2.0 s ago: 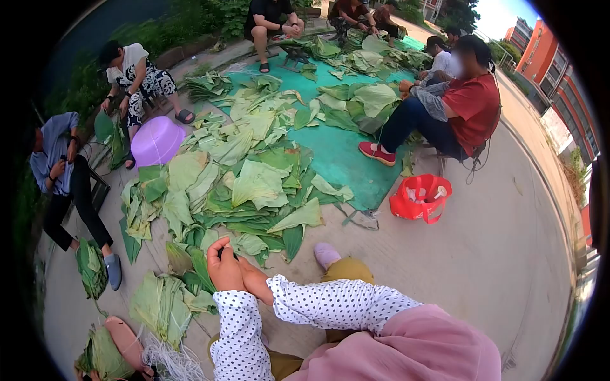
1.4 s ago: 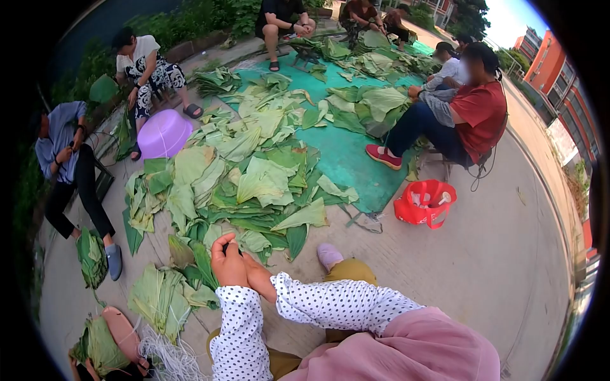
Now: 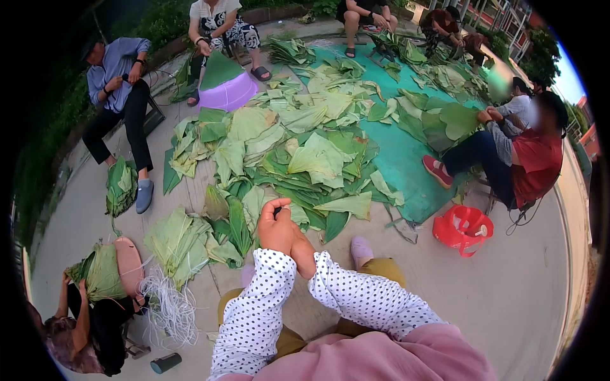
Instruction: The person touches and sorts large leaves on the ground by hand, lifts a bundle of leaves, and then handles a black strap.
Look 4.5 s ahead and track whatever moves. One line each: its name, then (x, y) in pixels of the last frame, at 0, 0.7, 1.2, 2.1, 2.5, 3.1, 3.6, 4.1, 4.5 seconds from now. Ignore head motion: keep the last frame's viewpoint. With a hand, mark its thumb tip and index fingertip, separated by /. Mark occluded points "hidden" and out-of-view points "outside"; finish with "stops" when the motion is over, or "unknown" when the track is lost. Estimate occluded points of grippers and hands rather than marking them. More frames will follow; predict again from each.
right hand: (281, 229)/(273, 221) (276, 240)/(271, 221) (277, 243)/(272, 226) (279, 236)/(274, 223) (279, 237)/(275, 219) (282, 230)/(276, 220) (288, 224)/(279, 220) stops

